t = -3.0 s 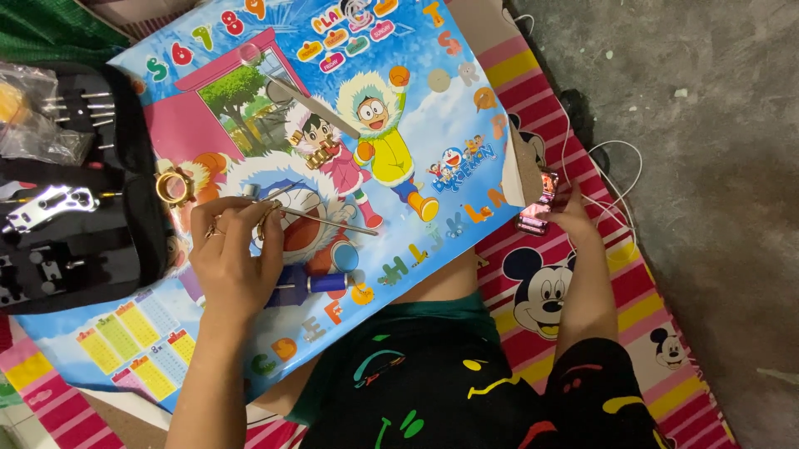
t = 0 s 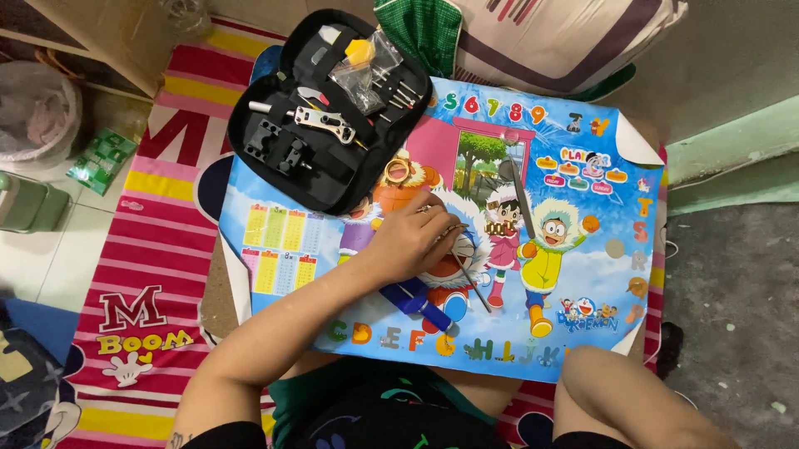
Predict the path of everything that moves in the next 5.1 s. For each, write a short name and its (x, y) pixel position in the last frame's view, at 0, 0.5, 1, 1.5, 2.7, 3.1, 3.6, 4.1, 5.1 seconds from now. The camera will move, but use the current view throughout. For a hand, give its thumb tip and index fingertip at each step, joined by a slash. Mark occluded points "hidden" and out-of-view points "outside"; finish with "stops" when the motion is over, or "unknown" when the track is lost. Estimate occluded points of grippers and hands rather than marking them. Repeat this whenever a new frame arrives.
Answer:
small metal hammer: (464, 271) (464, 271) (464, 271) (464, 271) (464, 271) (464, 271) (464, 271) (446, 243) (488, 241)
left hand: (456, 227)/(455, 224) (450, 223)/(448, 223) (452, 219)/(451, 218) (454, 216)/(453, 215) (449, 206)/(449, 204) (453, 214)/(453, 211) (446, 209)/(444, 206) (440, 201)/(438, 194) (427, 177)/(422, 177)

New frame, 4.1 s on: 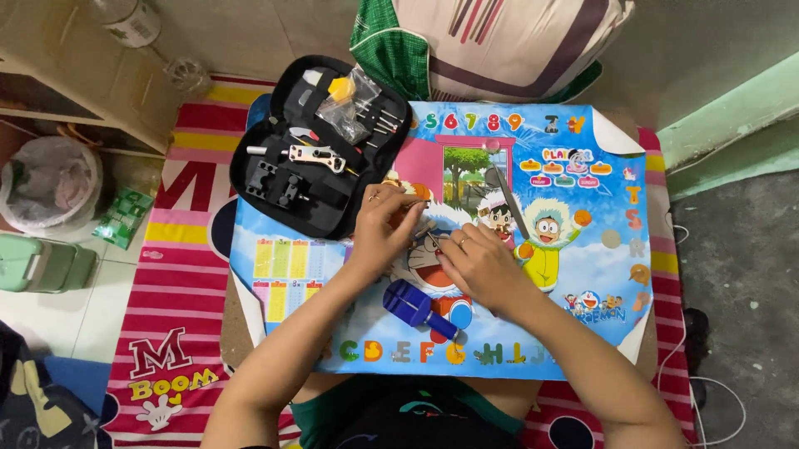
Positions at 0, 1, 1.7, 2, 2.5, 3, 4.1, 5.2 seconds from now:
small metal hammer: (439, 248) (475, 238) stops
left hand: (423, 208)/(421, 202) (409, 189)/(406, 189) (414, 192)/(411, 192) (419, 197)/(415, 197) (414, 198)/(410, 197) (428, 219)/(426, 215) (421, 233)/(420, 229) (417, 233)/(416, 229)
right hand: (439, 255)/(443, 249) (423, 267)/(417, 258) (428, 262)/(423, 256) (428, 255)/(426, 250) (433, 251)/(431, 247) (433, 253)/(431, 248) (437, 256)/(428, 251) (432, 263)/(419, 259)

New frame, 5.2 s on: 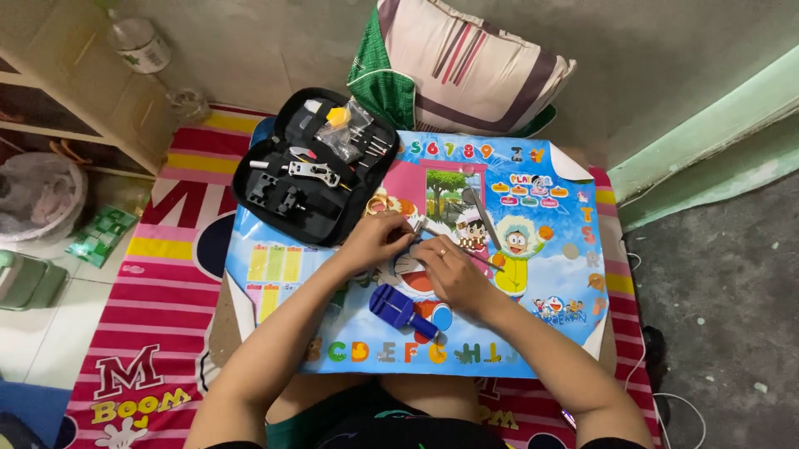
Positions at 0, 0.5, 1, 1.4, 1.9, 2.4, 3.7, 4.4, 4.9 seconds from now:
left hand: (409, 239)/(409, 236) (408, 240)/(407, 236) (409, 235)/(408, 233) (406, 225)/(407, 223) (406, 220)/(405, 224) (403, 219)/(403, 223) (397, 219)/(399, 219) (400, 225)/(401, 226) (399, 232)/(399, 235)
right hand: (424, 261)/(413, 258) (420, 268)/(412, 263) (420, 303)/(419, 297) (421, 277)/(421, 275) (429, 268)/(427, 265) (428, 286)/(421, 282) (419, 276)/(409, 271) (435, 264)/(427, 258) (433, 245)/(427, 243)

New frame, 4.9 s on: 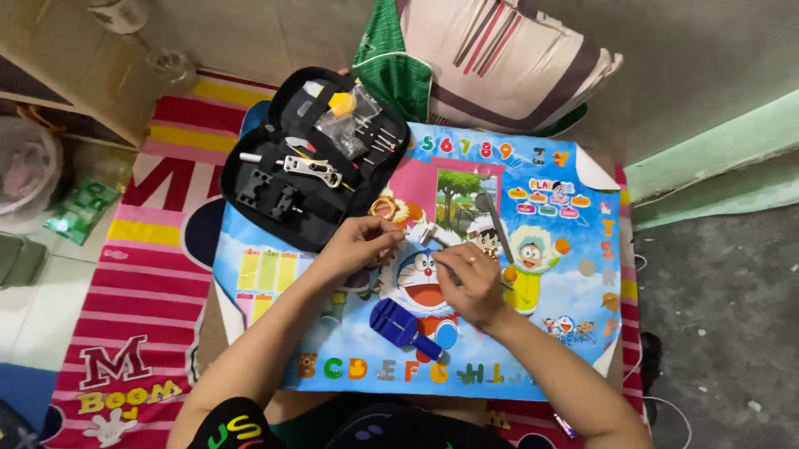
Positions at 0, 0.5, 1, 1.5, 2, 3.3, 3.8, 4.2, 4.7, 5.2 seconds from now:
smartphone: (564, 425) (564, 425) (564, 425) (564, 425) (564, 425) (565, 394) (558, 395) (575, 390) stops
short gold watch band piece: (424, 264) (418, 253) (431, 245) stops
thin metal pin tool: hidden hidden hidden (400, 257) (417, 274) (424, 262) stops
left hand: (402, 237)/(402, 240) (402, 255)/(398, 258) (410, 253)/(408, 250) (408, 265)/(408, 264) (418, 282)/(418, 283) (426, 273)/(429, 269) (424, 274)/(427, 272) stops
right hand: (440, 257)/(434, 256) (422, 253)/(418, 250) (432, 289)/(430, 287) (429, 290)/(424, 290) (425, 283)/(425, 280) (558, 387)/(591, 395) (569, 392)/(601, 408) (550, 379)/(583, 376) (554, 383)/(591, 385) (548, 380)/(594, 378)

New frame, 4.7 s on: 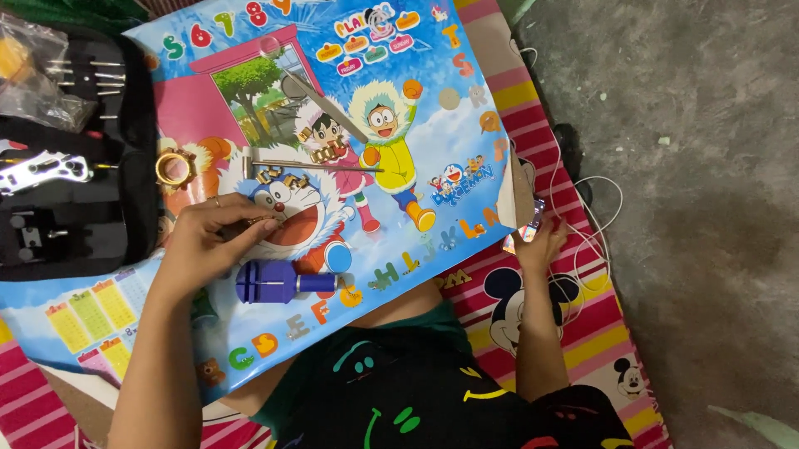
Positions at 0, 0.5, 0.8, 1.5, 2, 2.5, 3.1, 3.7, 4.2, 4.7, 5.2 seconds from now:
smartphone: (529, 223) (529, 226) (529, 228) (527, 228) (511, 266) stops
thin metal pin tool: (261, 218) (268, 219) (267, 220) (266, 216) (265, 224) (235, 230) (241, 219) (236, 231) (231, 240) (230, 236) (230, 221)
left hand: (269, 227)/(276, 220) (278, 227)/(283, 222) (276, 227)/(281, 222) (276, 224)/(281, 219) (265, 233)/(273, 221) (251, 241)/(256, 231) (250, 231)/(257, 224) (253, 239)/(259, 228) (245, 251)/(250, 234) (248, 242)/(250, 232) (252, 231)/(254, 217)
right hand: (509, 228)/(541, 212) (500, 230)/(542, 204) (503, 227)/(552, 204) (507, 237)/(549, 216) (568, 179)/(591, 162) (285, 137)/(275, 133) (243, 232)/(238, 216) (244, 239)/(229, 226) (242, 246)/(231, 233) (237, 248)/(220, 235) (235, 245)/(214, 227)

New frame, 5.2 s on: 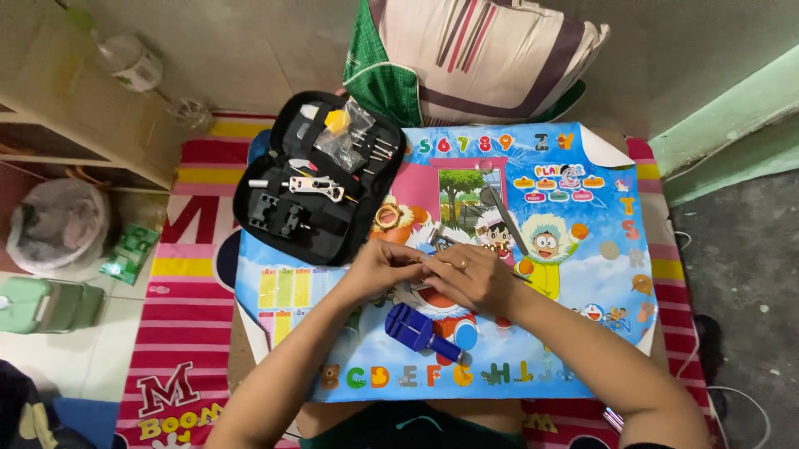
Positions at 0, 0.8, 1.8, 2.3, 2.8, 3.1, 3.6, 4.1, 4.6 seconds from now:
thin metal pin tool: (423, 259) (422, 267) (422, 268) (419, 265) (418, 270) stops
right hand: (427, 278)/(422, 259) (468, 215)/(474, 212) (472, 217)/(481, 212) (473, 219)/(476, 221) (460, 218)/(465, 221) (454, 226)/(444, 225) (479, 206)/(472, 207) (472, 200)/(460, 197) (460, 193)/(449, 184)

